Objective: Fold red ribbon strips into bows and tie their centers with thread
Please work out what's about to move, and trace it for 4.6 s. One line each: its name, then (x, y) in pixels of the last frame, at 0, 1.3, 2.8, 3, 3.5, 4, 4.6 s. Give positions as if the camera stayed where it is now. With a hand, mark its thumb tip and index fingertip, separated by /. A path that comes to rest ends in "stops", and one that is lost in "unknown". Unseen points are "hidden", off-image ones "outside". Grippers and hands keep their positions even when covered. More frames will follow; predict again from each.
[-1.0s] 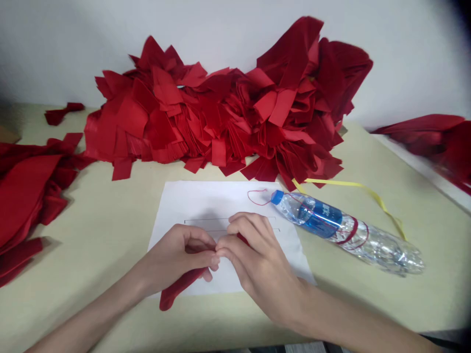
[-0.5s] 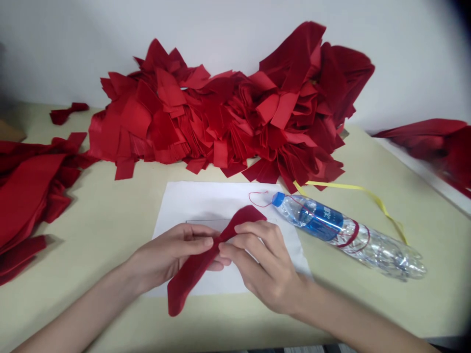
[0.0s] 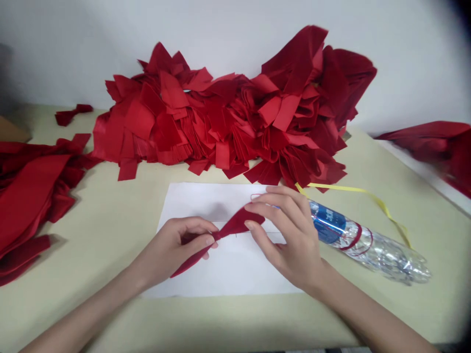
red ribbon bow: (219, 234) (226, 217) (223, 201) stops
left hand: (217, 237)/(220, 235) (193, 217)/(187, 214) (186, 206)/(186, 200) (182, 204)/(184, 198) (180, 203)/(182, 197) stops
right hand: (250, 223)/(246, 211) (261, 222)/(261, 219) (225, 209)/(223, 196) (226, 208)/(222, 197) (232, 203)/(228, 206) (235, 198)/(232, 201) (241, 212)/(230, 212)

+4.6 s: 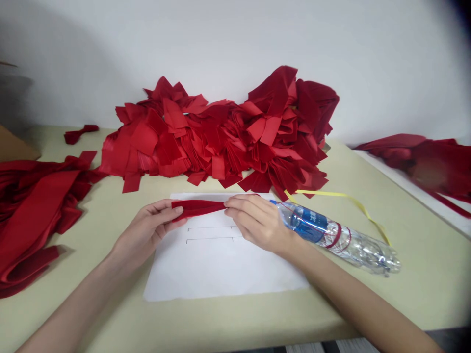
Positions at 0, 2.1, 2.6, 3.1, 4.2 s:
red ribbon bow: (221, 206) hidden (434, 218) (434, 218) hidden
red ribbon strip: hidden hidden hidden (104, 197) (229, 238)
clear plastic bottle with blue label: (336, 235) (336, 235) (334, 215) (332, 198) (359, 211)
thin red thread: (257, 210) (257, 210) (262, 209) (266, 208) (293, 231)
left hand: (183, 209)/(182, 204) (33, 201)/(19, 201) unknown

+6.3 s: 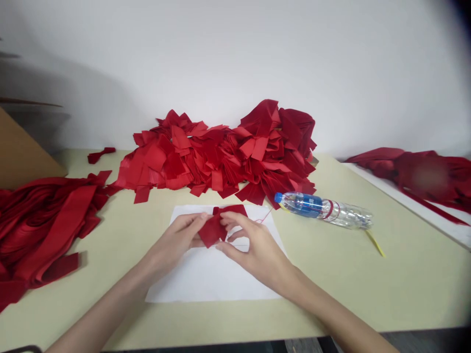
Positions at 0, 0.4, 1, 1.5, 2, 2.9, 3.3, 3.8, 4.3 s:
red ribbon strip: (219, 226) (220, 223) (230, 233) (229, 234) (227, 234) (222, 221) (221, 223) (208, 239) (213, 235)
left hand: (215, 216)/(225, 225) (216, 230)/(226, 219) (218, 226)/(219, 225) (216, 224)/(227, 221) (215, 222)/(226, 222) (183, 217)/(190, 215) (182, 219)/(189, 219) (198, 232)/(201, 228) (156, 215)/(139, 227)
right hand: (217, 244)/(219, 217) (226, 249)/(217, 219) (239, 234)/(246, 243) (237, 237)/(252, 241) (236, 238)/(252, 241) (269, 211)/(273, 220) (262, 214)/(268, 225) (221, 248)/(225, 236) (283, 228)/(285, 229)

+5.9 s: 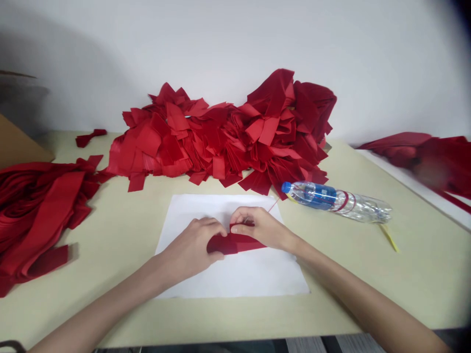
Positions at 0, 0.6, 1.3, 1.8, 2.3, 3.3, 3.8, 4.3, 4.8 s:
left hand: (220, 252)/(229, 241) (223, 251)/(228, 241) (221, 248)/(222, 241) (221, 247)/(223, 244) (224, 248)/(231, 245) (234, 244)/(227, 244) (234, 242)/(229, 231) (229, 235)/(231, 240) (226, 252)/(230, 249)
right hand: (232, 228)/(232, 228) (238, 218)/(237, 219) (229, 233)/(226, 235) (233, 235)/(227, 234) (231, 240)/(229, 235) (259, 236)/(255, 241) (236, 235)/(235, 234) (238, 232)/(235, 236) (247, 249)/(242, 251)

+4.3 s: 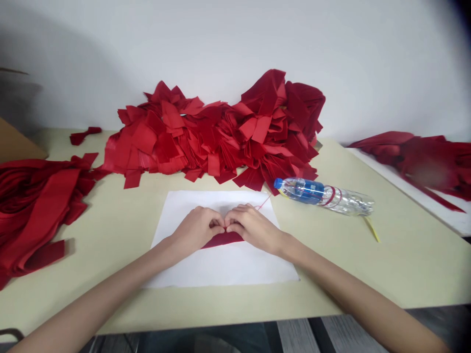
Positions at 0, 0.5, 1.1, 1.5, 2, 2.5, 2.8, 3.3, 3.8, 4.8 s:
red ribbon strip: (225, 237) (229, 231) (229, 253) (227, 248) stops
left hand: (223, 228)/(225, 233) (219, 242)/(224, 240) (221, 253)/(220, 265) (220, 244)/(220, 250) (219, 243)/(221, 251) (216, 258)/(219, 265) (219, 255)/(221, 262) (219, 250)/(217, 262) (223, 245)/(220, 252) (220, 242)/(217, 248)
right hand: (232, 225)/(229, 229) (239, 239)/(234, 242) (235, 254)/(232, 259) (233, 244)/(233, 249) (234, 243)/(231, 247) (239, 255)/(233, 254) (237, 253)/(237, 256) (236, 252)/(235, 252) (230, 247)/(235, 247) (235, 242)/(231, 244)

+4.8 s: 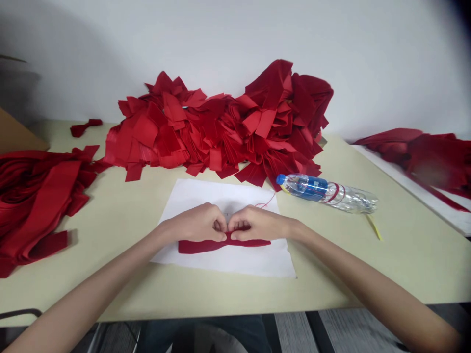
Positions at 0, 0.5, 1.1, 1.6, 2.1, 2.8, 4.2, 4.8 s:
red ribbon strip: (227, 240) (228, 239) (229, 243) (228, 245) (227, 240) (225, 224) (212, 237) (217, 235)
left hand: (221, 236)/(218, 242) (217, 238)/(217, 245) (217, 246)/(221, 246) (219, 253)/(218, 256) (223, 240)/(219, 247) (220, 224)/(220, 231) (214, 229)/(218, 234) (219, 222)/(226, 221)
right hand: (236, 237)/(233, 239) (235, 238)/(239, 241) (236, 244)/(236, 243) (237, 247)/(238, 248) (231, 241)/(234, 239) (230, 221)/(232, 217) (269, 184)/(265, 183) (260, 200)/(259, 204)

